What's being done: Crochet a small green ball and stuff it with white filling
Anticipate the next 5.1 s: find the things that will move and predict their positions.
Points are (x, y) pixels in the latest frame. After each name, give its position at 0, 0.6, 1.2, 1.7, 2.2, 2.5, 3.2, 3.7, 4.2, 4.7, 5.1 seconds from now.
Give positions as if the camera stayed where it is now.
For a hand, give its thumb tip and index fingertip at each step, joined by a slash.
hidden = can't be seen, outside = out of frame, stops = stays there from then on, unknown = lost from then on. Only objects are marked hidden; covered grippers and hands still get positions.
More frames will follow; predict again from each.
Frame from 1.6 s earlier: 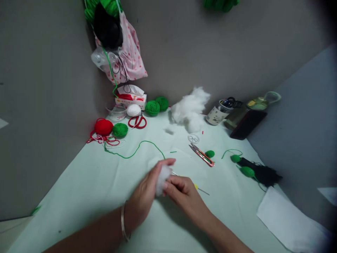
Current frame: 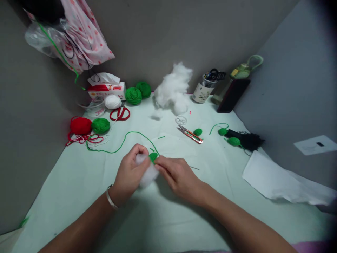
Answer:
small green crocheted ball: (153, 157) (168, 161) (154, 160) (156, 157) (158, 155) (160, 156) (162, 158) (162, 157) (162, 157) hidden hidden
small wad of white stuffing: (147, 171) (156, 167) (139, 171) (149, 169) (143, 167) (155, 166) (157, 170) (160, 163) (154, 194) (157, 166) (152, 168)
left hand: (151, 160)/(145, 158) (159, 160)/(155, 157) (154, 155)/(152, 157) (158, 169)/(155, 169) (151, 153)/(146, 151) (154, 153)/(160, 152) (160, 171)/(156, 164) (162, 171)/(167, 156) (158, 180)/(160, 168) (157, 167)/(156, 158) (152, 168)/(154, 161)
right hand: (157, 166)/(158, 174) (162, 165)/(166, 169) (157, 160)/(159, 172) (163, 158)/(167, 172) (159, 160)/(164, 167) (155, 177)/(168, 178) (163, 167)/(168, 169) (159, 168)/(168, 172) (163, 161)/(170, 166) (164, 161)/(171, 167) (164, 168)/(164, 174)

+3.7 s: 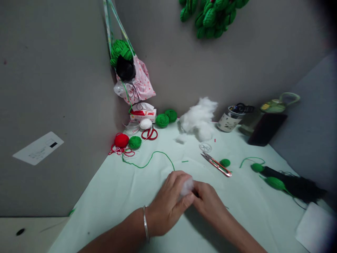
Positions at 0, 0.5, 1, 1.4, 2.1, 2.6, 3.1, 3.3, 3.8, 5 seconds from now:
small green crocheted ball: (188, 182) (187, 181) hidden hidden hidden (184, 179) (181, 179) (185, 178) (178, 180) (192, 175)
small wad of white stuffing: (186, 188) (182, 217) (183, 189) (177, 191) (184, 196) (181, 196) (179, 189) (182, 196) (175, 196) (182, 197)
left hand: (188, 195)/(193, 181) (187, 204)/(188, 191) (184, 191)/(182, 181) (178, 191)/(180, 184) (185, 186)/(185, 181) (192, 190)/(180, 184) (183, 183)/(174, 180) (185, 186)/(179, 181) (180, 182)/(173, 179) (184, 177)/(185, 179)
right hand: (184, 193)/(192, 200) (189, 187)/(196, 194) (190, 186)/(197, 195) (189, 194)/(189, 200) (188, 187)/(196, 196) (189, 187)/(189, 194) (181, 187)/(188, 197) (185, 185)/(192, 194) (183, 193)/(184, 200) (192, 182)/(200, 192)

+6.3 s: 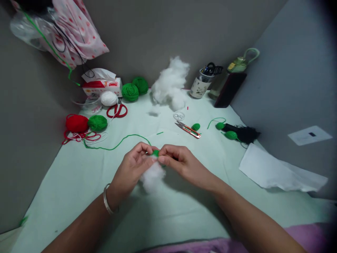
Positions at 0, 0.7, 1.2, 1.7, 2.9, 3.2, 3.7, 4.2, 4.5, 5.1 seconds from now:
small green crocheted ball: (156, 153) (159, 146) (153, 152) (158, 148) (154, 152) (154, 149) (153, 152) (158, 151) (159, 148) (152, 152)
small wad of white stuffing: (152, 175) (155, 168) (152, 173) (160, 167) (152, 168) (155, 165) (152, 169) (151, 164) (159, 165) (148, 170)
left hand: (158, 156)/(151, 155) (154, 151)/(153, 149) (158, 154)/(147, 154) (155, 151)/(152, 153) (155, 154)/(147, 154) (152, 154)/(149, 152) (157, 155)/(147, 156) (151, 146)/(150, 154) (157, 154)/(153, 153) (153, 155)/(144, 156)
right hand: (158, 159)/(164, 165) (159, 153)/(166, 159) (158, 160)/(160, 167) (160, 155)/(167, 160) (157, 160)/(162, 167) (156, 156)/(164, 161) (158, 160)/(160, 166) (159, 158)/(166, 162) (161, 156)/(165, 161) (155, 164)/(158, 171)

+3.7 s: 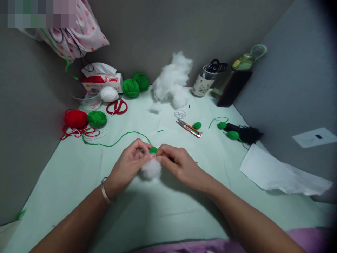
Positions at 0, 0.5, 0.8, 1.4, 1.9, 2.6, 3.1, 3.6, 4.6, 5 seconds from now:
small wad of white stuffing: (151, 168) (150, 163) (158, 164) (147, 168) (155, 166) (153, 162) (149, 163) (156, 165) (149, 161) (155, 161)
left hand: (156, 154)/(146, 155) (151, 145)/(149, 152) (157, 153)/(152, 152) (153, 153)/(143, 155) (157, 154)/(149, 153) (152, 154)/(154, 146) (151, 152)/(147, 147) (156, 154)/(149, 155) (157, 154)/(146, 153) (152, 146)/(150, 154)
right hand: (157, 159)/(160, 165) (158, 157)/(166, 162) (161, 155)/(165, 160) (155, 163)/(157, 170) (159, 158)/(165, 163) (162, 153)/(170, 158) (156, 158)/(159, 162) (160, 155)/(167, 162) (157, 161)/(162, 168) (160, 156)/(165, 162)

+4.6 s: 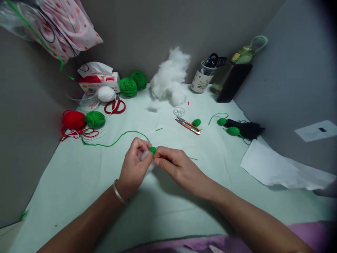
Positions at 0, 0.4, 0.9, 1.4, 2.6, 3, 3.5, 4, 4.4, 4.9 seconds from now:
small wad of white stuffing: (147, 160) (153, 160) (154, 159) (150, 164) (145, 163) (149, 162) (147, 163) (150, 162) (152, 165) (152, 169)
left hand: (156, 153)/(145, 152) (150, 145)/(148, 153) (157, 154)/(154, 147) (156, 158)/(151, 150) (152, 153)/(150, 148) (150, 146)/(153, 146) (155, 152)/(151, 148) (153, 148)/(149, 146) (155, 151)/(151, 148) (160, 158)/(152, 151)
right hand: (156, 160)/(161, 167) (159, 155)/(164, 160) (159, 154)/(161, 162) (152, 161)/(160, 166) (152, 161)/(159, 169) (155, 155)/(160, 161) (155, 160)/(159, 167) (164, 149)/(173, 157) (154, 155)/(162, 163) (159, 159)/(165, 166)

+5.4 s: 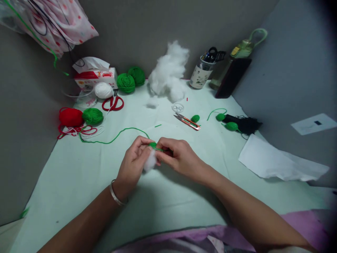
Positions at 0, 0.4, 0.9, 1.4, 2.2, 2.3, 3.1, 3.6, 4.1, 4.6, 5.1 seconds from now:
small wad of white stuffing: (150, 161) (151, 161) (153, 154) (155, 159) (152, 161) (149, 161) (153, 161) (152, 154) (152, 153) (153, 155) (148, 160)
left hand: (155, 144)/(153, 145) (157, 148)/(153, 146) (152, 141)/(152, 141) (156, 147)/(149, 142) (155, 148)/(147, 144) (154, 148)/(146, 144) (156, 148)/(148, 146) (151, 144)/(148, 145) (155, 147)/(148, 144) (151, 147)/(148, 141) (151, 148)/(148, 145)
right hand: (158, 154)/(160, 158) (156, 152)/(161, 160) (159, 148)/(161, 155) (160, 151)/(161, 158) (155, 152)/(161, 159) (155, 153)/(159, 160) (155, 151)/(160, 160) (156, 151)/(160, 155) (155, 155)/(159, 161) (154, 153)/(159, 157) (150, 158)/(156, 163)

